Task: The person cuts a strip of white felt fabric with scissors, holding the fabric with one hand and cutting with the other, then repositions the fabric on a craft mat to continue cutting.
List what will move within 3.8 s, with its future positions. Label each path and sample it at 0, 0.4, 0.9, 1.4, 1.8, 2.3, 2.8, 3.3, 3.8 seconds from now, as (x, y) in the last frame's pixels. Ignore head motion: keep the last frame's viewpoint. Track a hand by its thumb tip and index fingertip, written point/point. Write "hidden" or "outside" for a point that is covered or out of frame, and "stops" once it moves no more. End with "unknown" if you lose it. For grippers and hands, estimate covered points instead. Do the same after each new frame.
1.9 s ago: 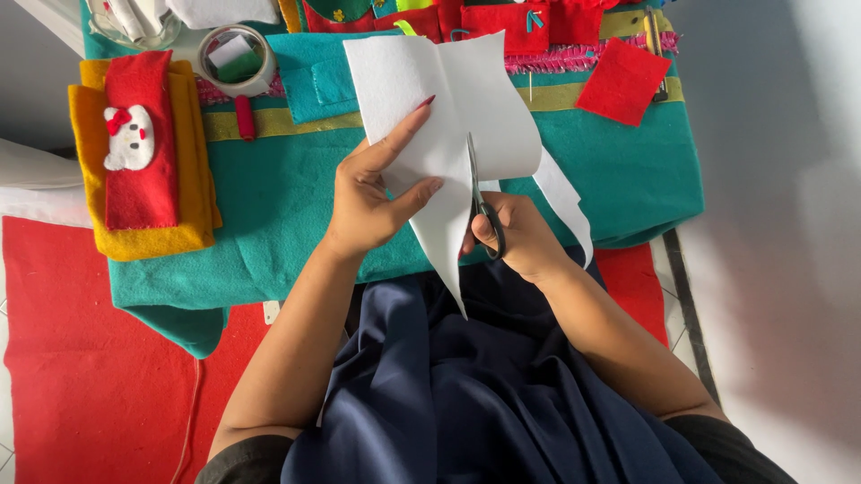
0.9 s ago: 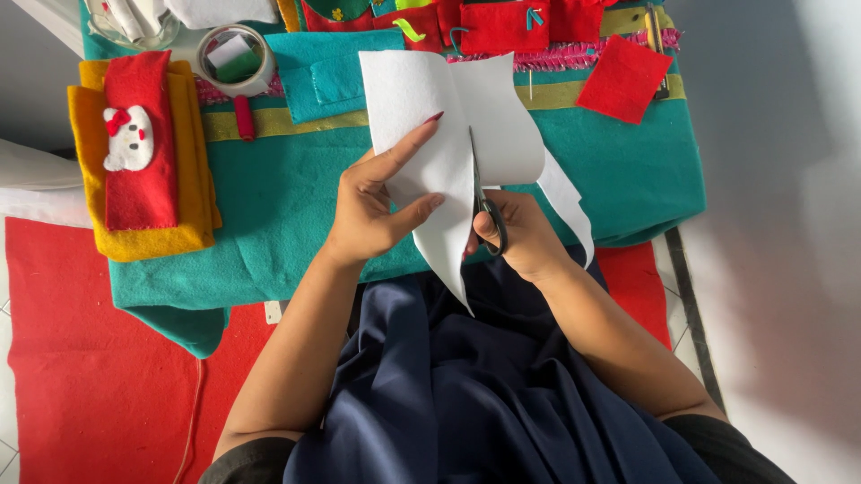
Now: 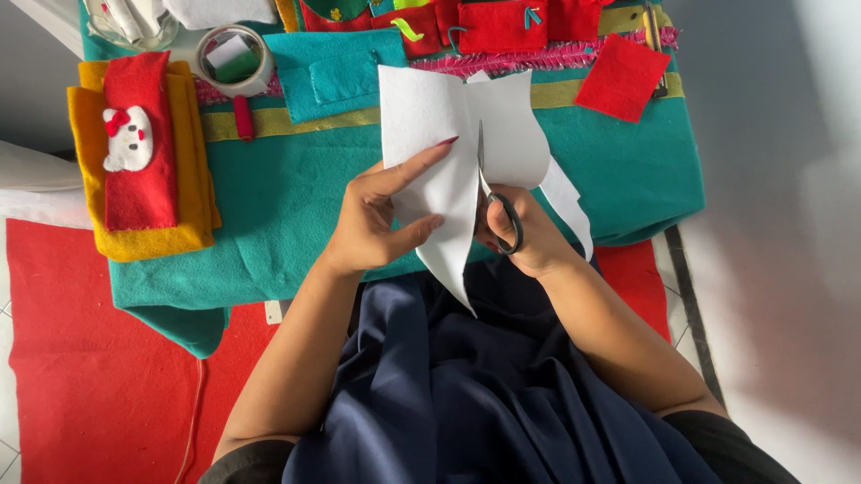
black-handled scissors: (488, 192) (484, 191) (484, 186) (481, 195) (478, 197) (487, 175) (500, 172) stops
wide white felt strip: (471, 141) (470, 144) (463, 143) (459, 144) (449, 138) (471, 146) stops
left hand: (444, 223)/(441, 149) (435, 222)/(432, 150) (436, 218)/(430, 143) (436, 232)/(438, 158) (420, 217)/(415, 140) (436, 227)/(426, 163) (459, 237)/(447, 174) (458, 228)/(444, 162) (456, 235)/(443, 169)
right hand: (490, 196)/(495, 232) (491, 212)/(452, 193) (469, 191)/(483, 224) (488, 194)/(493, 240) (491, 204)/(471, 243) (496, 188)/(489, 227) (502, 178)/(497, 215) (482, 173)/(496, 212) (502, 175)/(503, 215)

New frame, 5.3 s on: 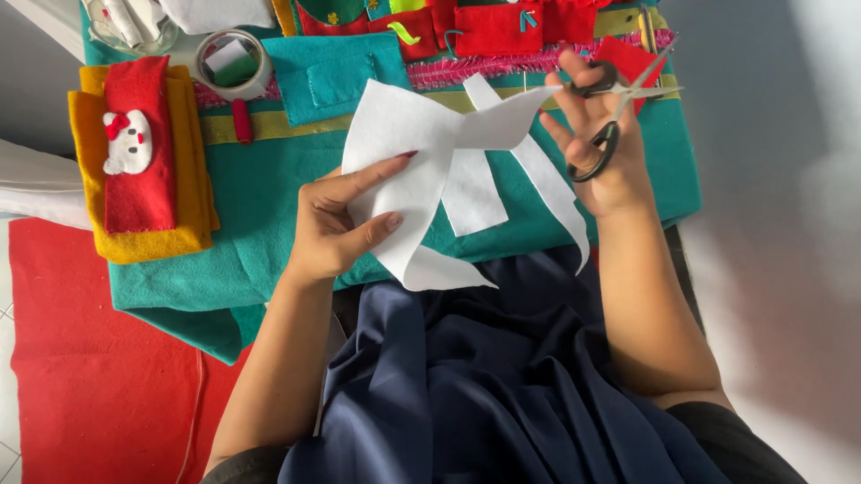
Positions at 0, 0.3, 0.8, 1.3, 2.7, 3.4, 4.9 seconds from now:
black-handled scissors: (619, 100) (585, 133) (811, 144) (729, 154) (707, 120) (534, 149) (515, 192)
wide white felt strip: (464, 141) (497, 158) (653, 186) (590, 197) (489, 167) (408, 195) (433, 140)
pointed white felt offcut: hidden (396, 183) (217, 205) (270, 200) stops
left hand: (398, 228)/(401, 164) (402, 208)/(402, 157) (216, 198)/(193, 116) (422, 171)/(398, 89) (409, 220)/(422, 186) (311, 196)/(329, 155) (422, 34)/(409, 38)
right hand: (573, 154)/(584, 80) (528, 156)/(550, 129) (744, 156)/(735, 131) (646, 172)/(667, 133) (651, 130)/(682, 109) (512, 168)/(524, 132) (492, 211)/(507, 197)

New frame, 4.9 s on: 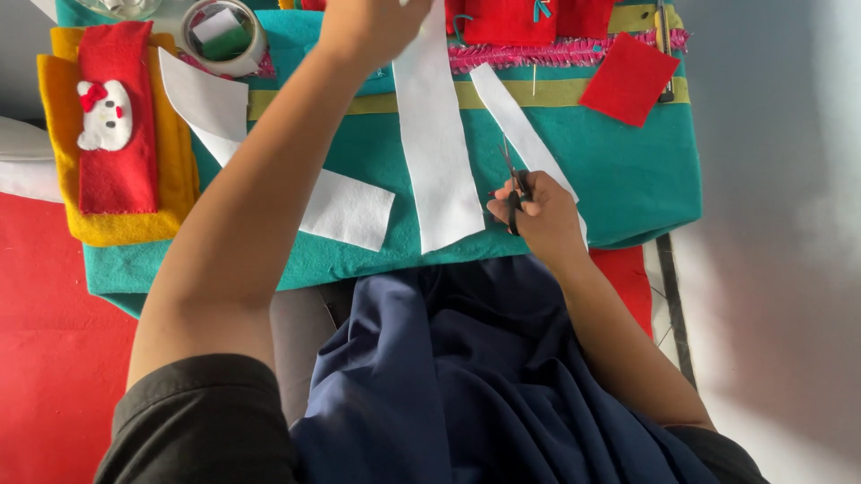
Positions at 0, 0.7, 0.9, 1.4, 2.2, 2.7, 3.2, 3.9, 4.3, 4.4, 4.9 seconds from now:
black-handled scissors: (514, 186) (528, 252) (508, 279) (504, 260) (500, 250) (503, 250) (500, 251) (500, 252) (497, 247) stops
left hand: (427, 15)/(413, 19) (454, 233)/(455, 233) (464, 227)/(466, 236) (465, 234)/(468, 236) (471, 237)/(471, 238) (473, 239)/(472, 239) (472, 230)/(480, 229) (478, 241)/(482, 240) stops
right hand: (489, 204)/(505, 191) (506, 275)/(529, 270) (489, 283)/(503, 313) (506, 252)/(492, 292) (493, 245)/(493, 281) (489, 250)/(494, 282) (494, 250)/(491, 285) (494, 243)/(487, 281) (489, 242)/(487, 277) stops

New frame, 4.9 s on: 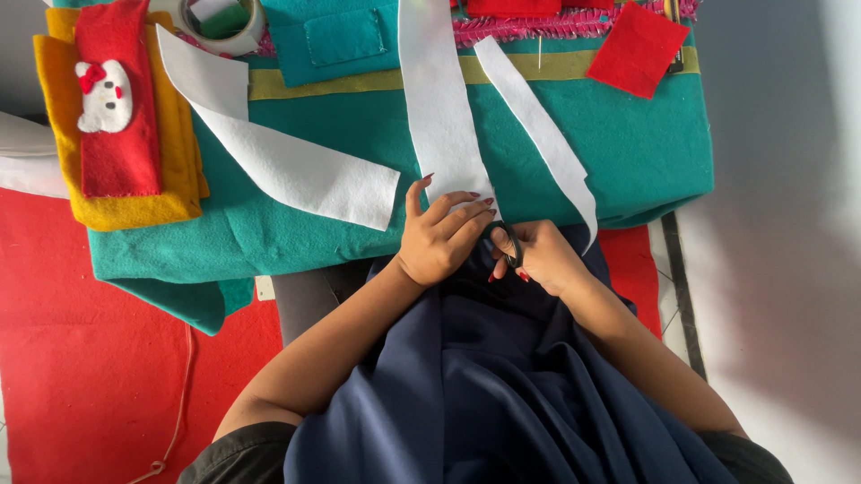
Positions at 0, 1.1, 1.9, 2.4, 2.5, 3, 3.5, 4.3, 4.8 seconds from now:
black-handled scissors: (500, 225) (500, 221) (501, 218) (502, 219) (502, 219) (499, 216) (499, 213) (512, 208) (531, 246)
left hand: (491, 213)/(491, 216) (491, 221)/(490, 218) (489, 226)/(490, 220) (487, 225)/(490, 221) (487, 227)/(491, 222) (485, 227)/(491, 222) (486, 229)/(492, 222) (490, 223)/(488, 219) (464, 243)/(453, 233)
right hand: (494, 226)/(498, 257) (489, 213)/(493, 250) (494, 202)/(485, 239) (490, 207)/(488, 252) (490, 205)/(487, 252) (488, 205)/(489, 249) (486, 209)/(493, 250) (504, 202)/(498, 234) (525, 259)/(518, 258)

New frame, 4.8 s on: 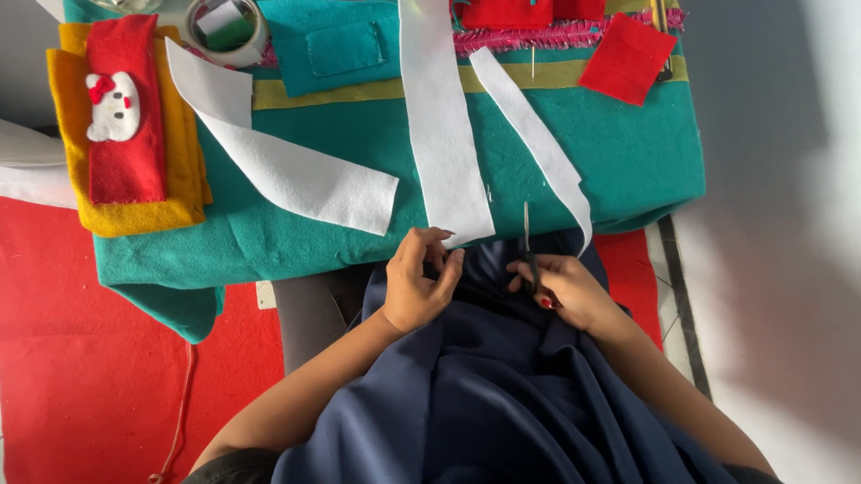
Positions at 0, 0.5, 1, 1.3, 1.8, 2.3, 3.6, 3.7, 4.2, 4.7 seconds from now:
black-handled scissors: (529, 254) (537, 213) (528, 244) (507, 272) (502, 262) (503, 258) (500, 265) stops
left hand: (462, 251)/(451, 241) (450, 224)/(463, 243) (465, 226)/(474, 248) (476, 232)/(482, 252) (476, 234)/(481, 252) (482, 228)/(479, 250) (491, 228)/(490, 258) stops
right hand: (523, 267)/(516, 266) (517, 238)/(540, 231) (526, 246)/(516, 279) (510, 267)/(495, 309) (502, 257)/(491, 298) (500, 252)/(492, 293) (493, 259)/(494, 301) (493, 260)/(496, 302) (482, 268)/(499, 306) (480, 277)/(503, 304)

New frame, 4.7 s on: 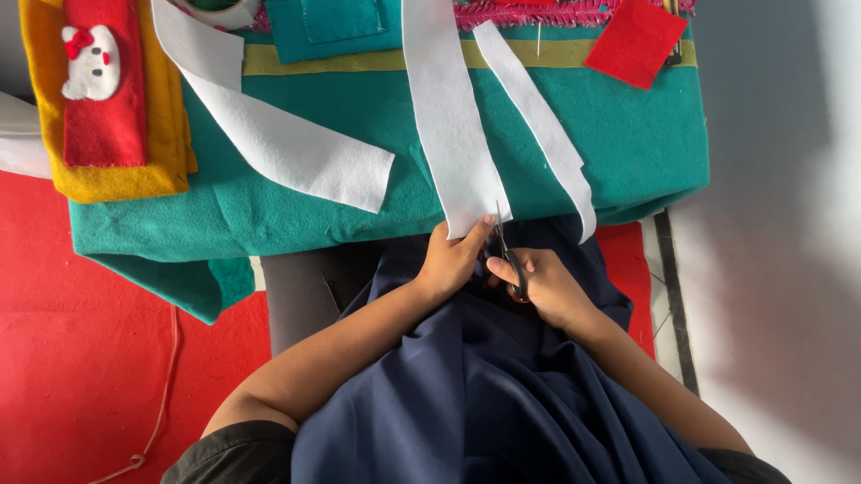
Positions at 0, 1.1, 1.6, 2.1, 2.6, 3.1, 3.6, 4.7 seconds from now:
right hand: (483, 259)/(504, 288) (480, 259)/(509, 289) (474, 273)/(506, 290) (482, 262)/(494, 293) (498, 250)/(497, 289) (505, 246)/(501, 287) (497, 252)/(496, 288) (495, 257)/(497, 290)

